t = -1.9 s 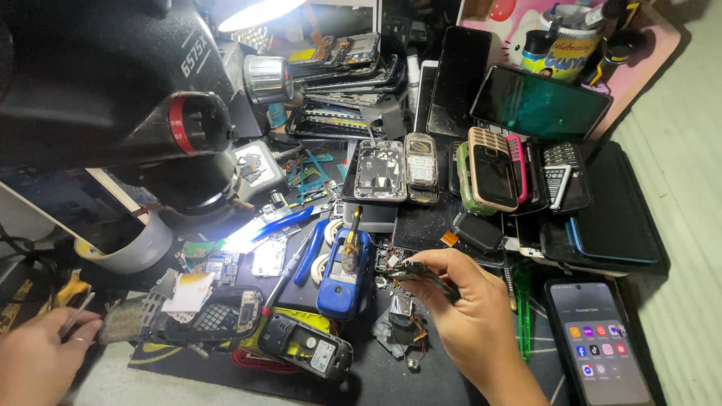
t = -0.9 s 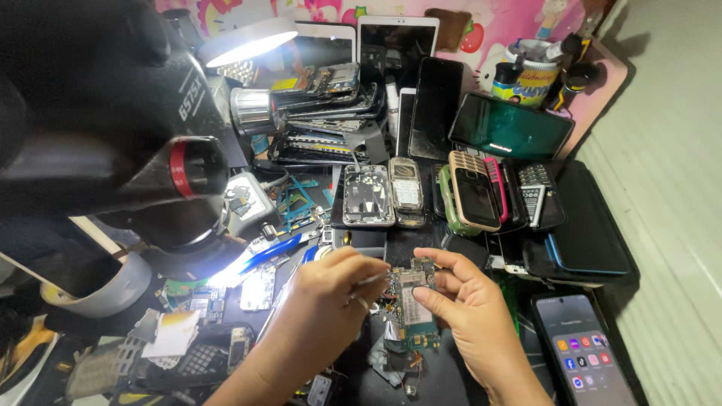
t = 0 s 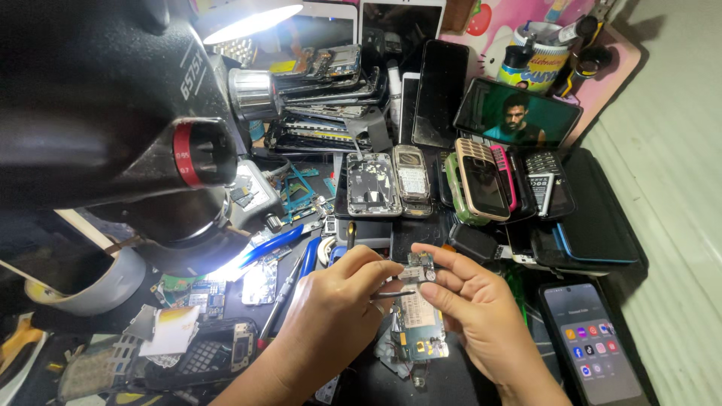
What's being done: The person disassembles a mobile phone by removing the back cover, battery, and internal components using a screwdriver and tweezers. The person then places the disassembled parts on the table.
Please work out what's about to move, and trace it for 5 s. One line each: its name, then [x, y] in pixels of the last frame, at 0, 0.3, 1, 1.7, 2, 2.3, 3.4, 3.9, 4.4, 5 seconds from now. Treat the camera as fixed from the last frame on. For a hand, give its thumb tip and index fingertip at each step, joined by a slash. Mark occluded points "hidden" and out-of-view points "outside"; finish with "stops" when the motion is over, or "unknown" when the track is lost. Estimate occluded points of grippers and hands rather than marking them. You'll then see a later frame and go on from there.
green phone circuit board: [420, 309] [423, 312] [445, 297] [449, 274] [428, 255] [418, 248] [430, 262] [252, 300] hidden hidden
thin metal tweezers: [389, 295] [389, 294] [392, 305] [345, 275] [329, 265] [310, 253] [356, 304] outside [190, 394] [150, 369]
left hand: [384, 299]/[397, 272] [388, 301]/[397, 276] [391, 301]/[406, 284] [414, 342]/[409, 333] [397, 288]/[389, 282] [371, 261]/[368, 263] [395, 291]/[383, 287] [217, 366]/[230, 332] [168, 312]/[174, 296] [144, 390]/[155, 356]
right hand: [423, 286]/[415, 248] [434, 284]/[413, 249] [451, 262]/[435, 238] [473, 252]/[469, 230] [484, 246]/[464, 239] [473, 249]/[466, 247] [484, 249]/[466, 253] [502, 262]/[514, 246] [492, 255]/[474, 257] [492, 256]/[475, 258]

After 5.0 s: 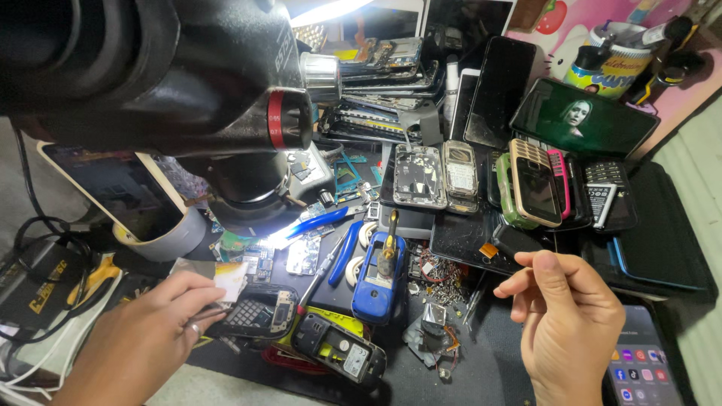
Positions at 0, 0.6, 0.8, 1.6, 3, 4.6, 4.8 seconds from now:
thin metal tweezers: [209, 314] [219, 304] [258, 288] [314, 267] [406, 327] hidden hidden
rose gold keypad phone: [536, 182] [536, 182] [536, 182] [536, 182] [536, 182] [538, 172] [540, 167]
left hand: [202, 331]/[214, 304] [217, 305]/[232, 279] [253, 294]/[260, 266] [283, 263]/[291, 243] [426, 297]/[414, 289] unknown
right hand: [546, 255]/[527, 256] [547, 255]/[529, 255] [546, 255]/[528, 256] [544, 254]/[527, 254] [431, 298]/[469, 322] [522, 192]/[547, 187] [538, 184]/[561, 179]

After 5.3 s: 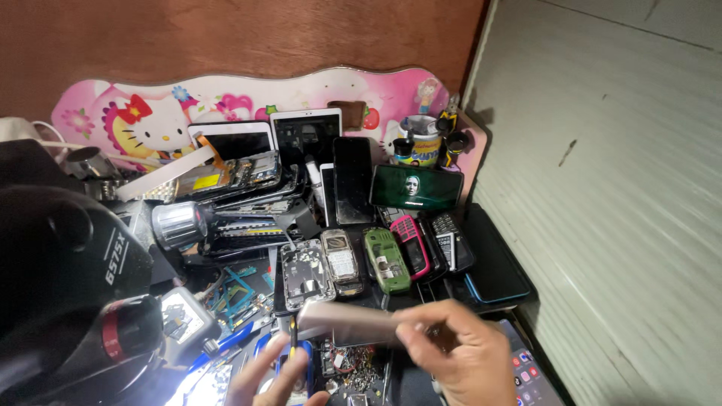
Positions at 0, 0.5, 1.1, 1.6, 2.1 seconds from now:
rose gold keypad phone: [355, 323] [373, 361] [404, 324] [396, 334] [397, 336]
left hand: [328, 392]/[306, 354] [316, 380]/[322, 359] outside/[335, 392] outside/[331, 404] outside/[344, 390]
right hand: [403, 330]/[409, 315] [419, 321]/[379, 299] [418, 336]/[404, 282] [427, 317]/[373, 301] [425, 317]/[370, 309]

